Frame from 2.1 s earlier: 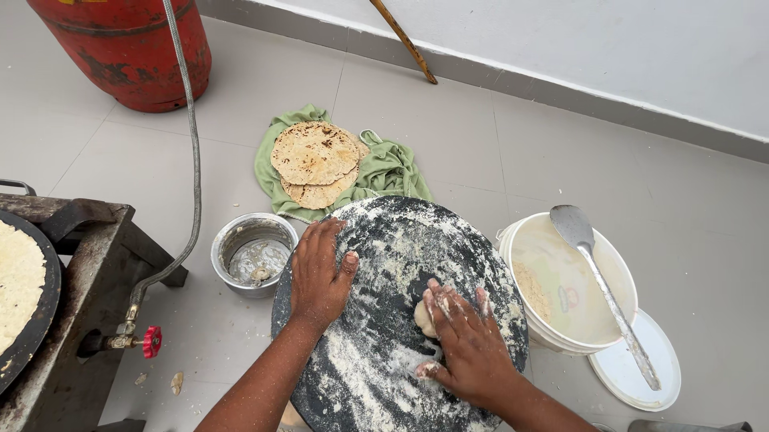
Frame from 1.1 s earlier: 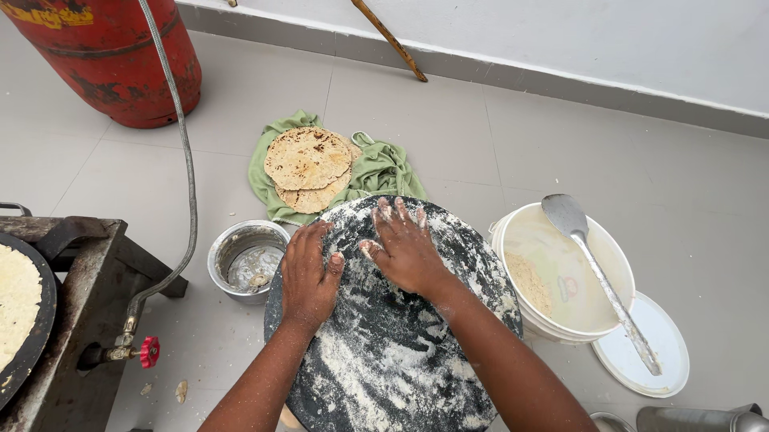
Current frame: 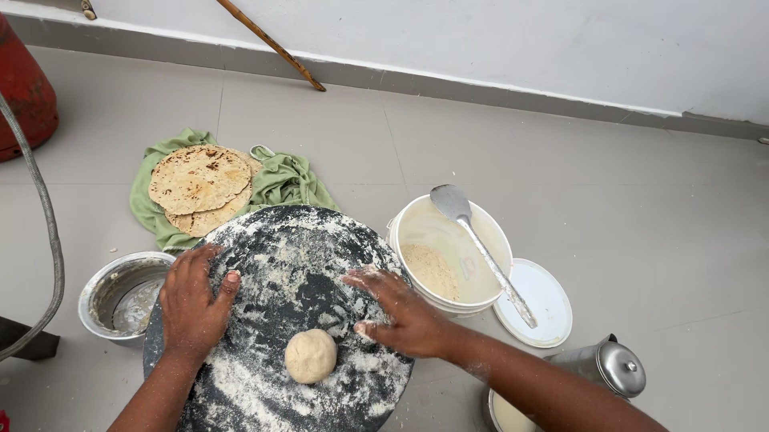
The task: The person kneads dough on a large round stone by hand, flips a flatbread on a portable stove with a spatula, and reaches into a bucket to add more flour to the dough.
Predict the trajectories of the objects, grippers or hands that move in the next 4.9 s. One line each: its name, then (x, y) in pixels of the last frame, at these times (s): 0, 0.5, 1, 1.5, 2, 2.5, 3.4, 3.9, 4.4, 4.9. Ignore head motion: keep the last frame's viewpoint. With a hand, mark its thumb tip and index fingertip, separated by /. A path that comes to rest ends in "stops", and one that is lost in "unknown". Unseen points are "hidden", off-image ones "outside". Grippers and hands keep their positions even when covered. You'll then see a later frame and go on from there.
long metal spatula: (478, 244) (481, 234) (413, 276) (396, 247) (424, 223) (415, 239) (393, 271) (404, 255) (394, 255) (383, 259)
right hand: (359, 328)/(353, 276) (489, 251)/(484, 230) (414, 281)/(399, 268) (401, 249)/(410, 246) (417, 232)/(424, 226) (415, 246)/(416, 242) (392, 274)/(401, 266) (401, 261)/(396, 261) (380, 255)/(392, 258) (383, 263)/(356, 256)

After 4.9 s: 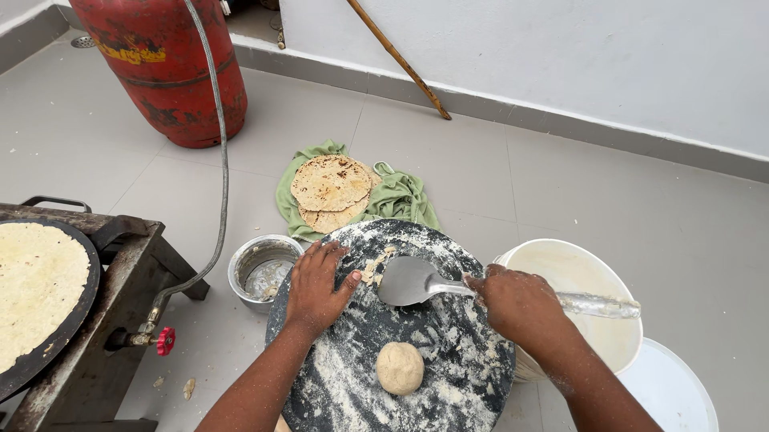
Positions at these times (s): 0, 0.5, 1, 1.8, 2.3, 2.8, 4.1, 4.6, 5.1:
ball of dough: (400, 368) (400, 368) (400, 368) (400, 368) (400, 368) (400, 368) (391, 368) (360, 260) (374, 255)
long metal spatula: (493, 292) (490, 265) (557, 278) (511, 307) (496, 297) (471, 304) (579, 306) stops
left hand: (360, 274)/(343, 251) (360, 271)/(343, 247) (358, 270)/(341, 244) (359, 273)/(342, 246) (371, 286)/(351, 257) (361, 281)/(354, 278) (355, 281)/(349, 278) (339, 276)/(335, 270) (342, 284)/(348, 281)
right hand: (491, 296)/(463, 282) (492, 263)/(478, 259) (553, 284)/(538, 278) (504, 313)/(486, 306) (488, 308)/(468, 289) (477, 309)/(452, 290) (371, 385)/(367, 355) (351, 270)/(358, 252) (371, 233)/(386, 210)

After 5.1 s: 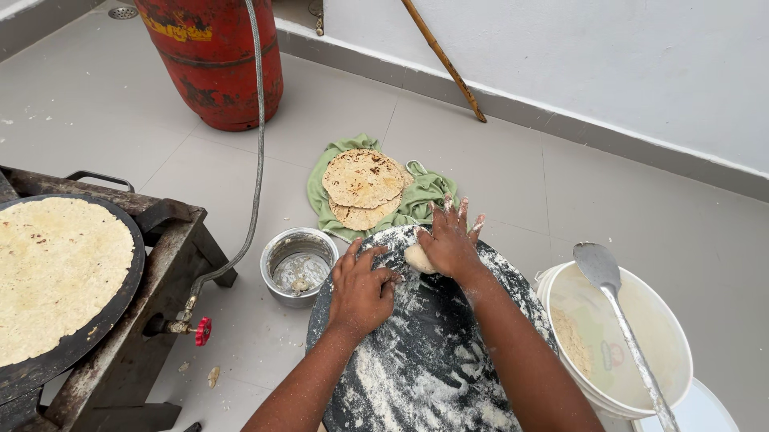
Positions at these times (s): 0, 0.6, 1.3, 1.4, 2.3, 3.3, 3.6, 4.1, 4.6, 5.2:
ball of dough: (421, 257) (414, 284) (431, 278) (439, 274) (443, 294) (465, 300) (472, 302) (489, 320) (455, 318) (483, 327)
left hand: (388, 284)/(394, 282) (379, 279)/(386, 261) (392, 265)/(384, 247) (392, 266)/(384, 250) (395, 267)/(387, 250) (396, 268)/(387, 251) (395, 271)/(386, 254) (398, 273)/(389, 256) (395, 275)/(386, 257) (384, 281)/(372, 266)
right hand: (417, 233)/(433, 210) (403, 295)/(426, 249) (421, 278)/(437, 245) (428, 250)/(443, 219) (417, 264)/(436, 219) (452, 429)/(453, 338) (449, 294)/(446, 240) (480, 344)/(481, 274) (446, 355)/(433, 296) (568, 332)/(578, 292)

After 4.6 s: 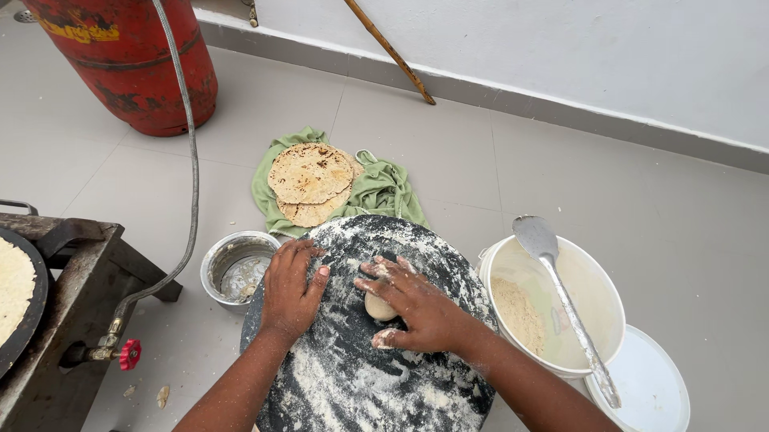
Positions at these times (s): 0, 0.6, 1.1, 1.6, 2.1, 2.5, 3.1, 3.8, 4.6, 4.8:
ball of dough: (382, 302) (405, 309) stops
long metal spatula: (564, 298) (564, 298) (646, 287) (652, 382) (648, 413) stops
white plastic flour bucket: (553, 305) (553, 305) (553, 305) (553, 305) (568, 298) (588, 348) (618, 380) (598, 318) (574, 317) (574, 317)
right hand: (375, 340)/(364, 283) (496, 303)/(504, 263) (645, 342)/(660, 321) (627, 401)/(647, 400) (563, 342)/(557, 336) (554, 407)/(548, 401) (509, 334)/(482, 336) (573, 311)/(566, 300) (478, 318)/(464, 295) (433, 303)/(426, 285)

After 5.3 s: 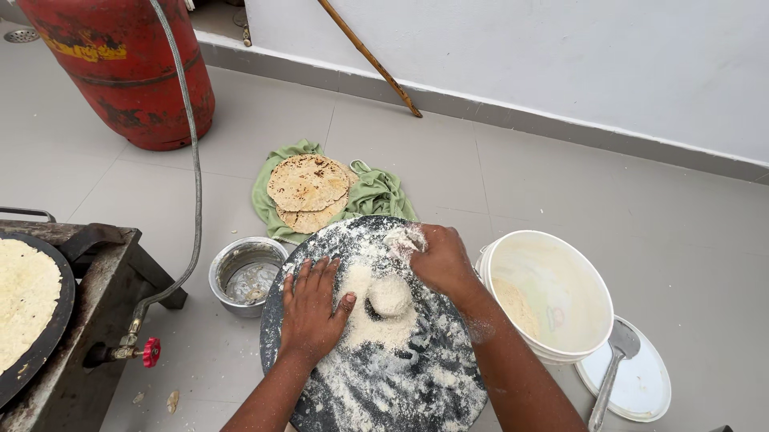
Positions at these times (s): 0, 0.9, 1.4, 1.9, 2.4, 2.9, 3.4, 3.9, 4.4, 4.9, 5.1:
ball of dough: (389, 296) (347, 284) (375, 257) (396, 286) (405, 297) hidden hidden hidden (398, 298) (395, 307) (385, 302)
right hand: (421, 255)/(415, 241) (360, 295)/(366, 290) (376, 271)/(379, 268) (386, 301)/(390, 278) (413, 313)/(406, 301) (394, 276)/(396, 229) (380, 313)/(385, 266) (359, 298)/(365, 257) (409, 289)/(403, 256) (395, 278)/(400, 226) (383, 293)/(399, 243)

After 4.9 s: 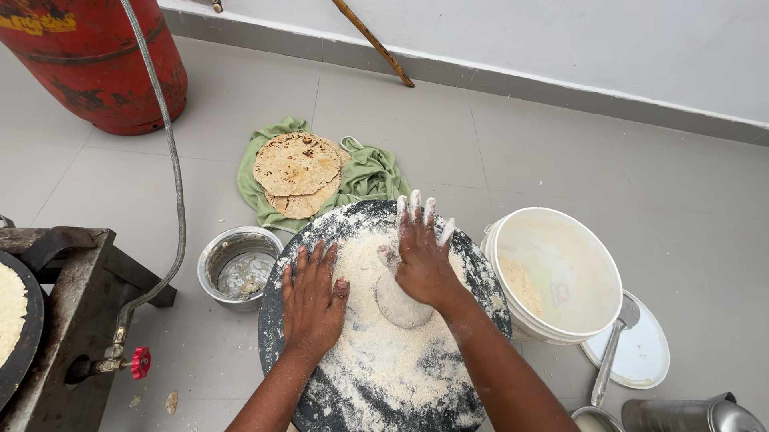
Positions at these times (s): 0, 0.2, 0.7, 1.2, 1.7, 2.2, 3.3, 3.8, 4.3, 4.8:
ball of dough: (404, 299) (393, 294) (369, 283) (399, 271) (400, 286) (380, 286) (379, 292) (397, 305) (384, 289) (395, 303)
right hand: (399, 265)/(403, 210) (389, 282)/(402, 227) (380, 304)/(363, 257) (391, 281)/(377, 248) (392, 248)/(401, 195) (384, 310)/(384, 253) (387, 314)/(375, 264) (389, 282)/(376, 227) (380, 313)/(386, 258) (389, 272)/(390, 218)

